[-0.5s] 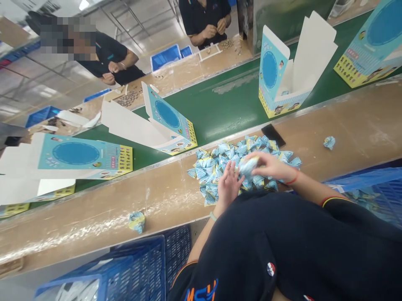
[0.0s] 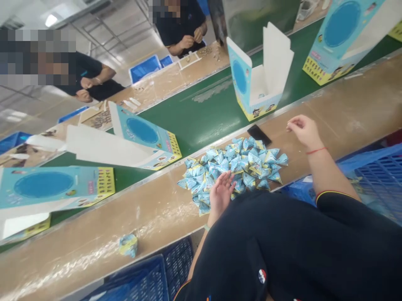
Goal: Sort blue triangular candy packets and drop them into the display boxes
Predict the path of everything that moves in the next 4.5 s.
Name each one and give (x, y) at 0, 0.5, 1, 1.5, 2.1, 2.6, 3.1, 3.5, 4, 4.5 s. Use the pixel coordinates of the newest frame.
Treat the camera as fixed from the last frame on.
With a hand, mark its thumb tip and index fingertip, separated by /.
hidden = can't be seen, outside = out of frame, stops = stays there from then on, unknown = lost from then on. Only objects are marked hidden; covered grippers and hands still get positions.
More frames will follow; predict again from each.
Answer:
blue triangular candy packet: (290, 135) (320, 116) (297, 112) (252, 142) hidden hidden hidden hidden hidden hidden
left hand: (219, 180)/(225, 174) (218, 184)/(223, 181) (224, 183)/(228, 182) (229, 183)/(232, 181) (266, 185)/(262, 184) (271, 187)/(268, 188) (271, 188)/(266, 189) (271, 190)/(268, 190) (269, 180)/(267, 180) (322, 175)/(324, 170)
right hand: (285, 124)/(287, 124) (323, 122)/(327, 117) (293, 112)/(300, 112) (251, 147)/(248, 136) (332, 185)/(339, 186) (314, 173)/(329, 172) (310, 166)/(323, 169) (311, 170)/(317, 172) (333, 186)/(335, 186) (344, 189)/(344, 183)

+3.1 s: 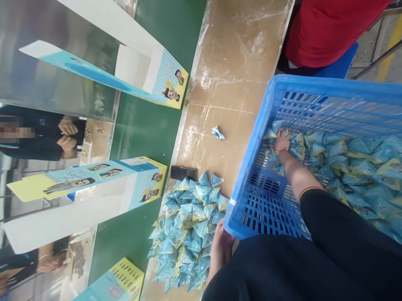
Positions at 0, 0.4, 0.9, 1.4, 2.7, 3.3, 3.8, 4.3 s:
blue triangular candy packet: hidden hidden hidden (251, 285) outside (139, 257) hidden hidden
blue triangular candy packet: hidden hidden hidden (232, 238) (172, 287) (174, 282) (94, 297) (150, 232)
blue triangular candy packet: hidden hidden hidden hidden outside outside (188, 287) (187, 288)
blue triangular candy packet: hidden hidden hidden hidden (158, 284) (160, 283) (169, 272) (170, 266)
left hand: (224, 224)/(228, 220) (227, 225)/(229, 220) (212, 224)/(217, 217) (205, 241)/(226, 200) (158, 300)/(169, 263) (157, 298)/(170, 258) (161, 288)/(183, 247) (167, 282)/(179, 244)
right hand: (263, 138)/(276, 128) (268, 140)/(275, 134) (290, 146)/(292, 145) (230, 248)/(231, 234) outside (138, 286)/(151, 253) outside/(114, 271) (150, 260)/(163, 229)

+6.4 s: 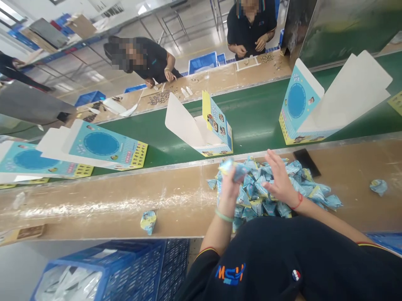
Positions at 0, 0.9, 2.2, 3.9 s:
open blue and yellow display box: (212, 134) (205, 140) (193, 134) (189, 132)
open blue and yellow display box: (396, 100) (396, 100) (396, 100) (385, 107)
left hand: (235, 166)/(233, 163) (231, 165)/(229, 151) (217, 142)/(216, 140) (267, 179)/(266, 173)
right hand: (262, 186)/(265, 155) (275, 176)/(274, 163) (291, 165)/(291, 163) outside

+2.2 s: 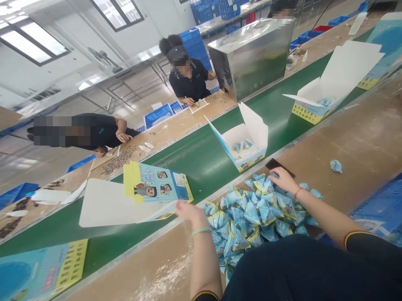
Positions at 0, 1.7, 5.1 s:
open blue and yellow display box: (162, 191) (155, 194) (155, 194)
open blue and yellow display box: (316, 102) (309, 105) (279, 121)
left hand: (193, 186)/(192, 183) (256, 200)/(253, 194) (278, 140)/(277, 140)
right hand: (270, 174)/(269, 173) (319, 88)/(330, 82) unknown

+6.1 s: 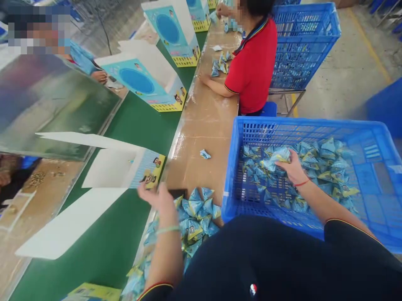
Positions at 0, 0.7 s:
open blue and yellow display box: (121, 175) (99, 206)
blue triangular candy packet: (278, 156) (214, 240)
right hand: (274, 160)/(283, 150) (223, 257)/(204, 237)

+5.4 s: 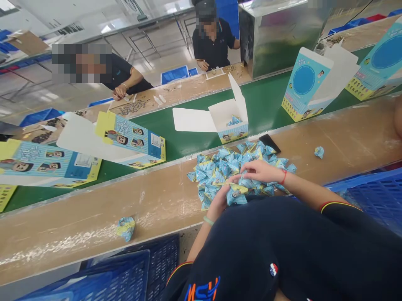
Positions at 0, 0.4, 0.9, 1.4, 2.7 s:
blue triangular candy packet: (249, 181) (289, 139) (266, 148) hidden hidden
blue triangular candy packet: (236, 194) (231, 192) (230, 189) (244, 181) hidden
left hand: (229, 182)/(237, 172) (222, 180)/(235, 176) (220, 178)/(236, 176) (228, 172)/(242, 172) (232, 171)/(238, 172)
right hand: (243, 174)/(243, 173) (303, 129)/(299, 131) (269, 141)/(268, 139) (243, 184)/(246, 177) (239, 189)/(244, 186)

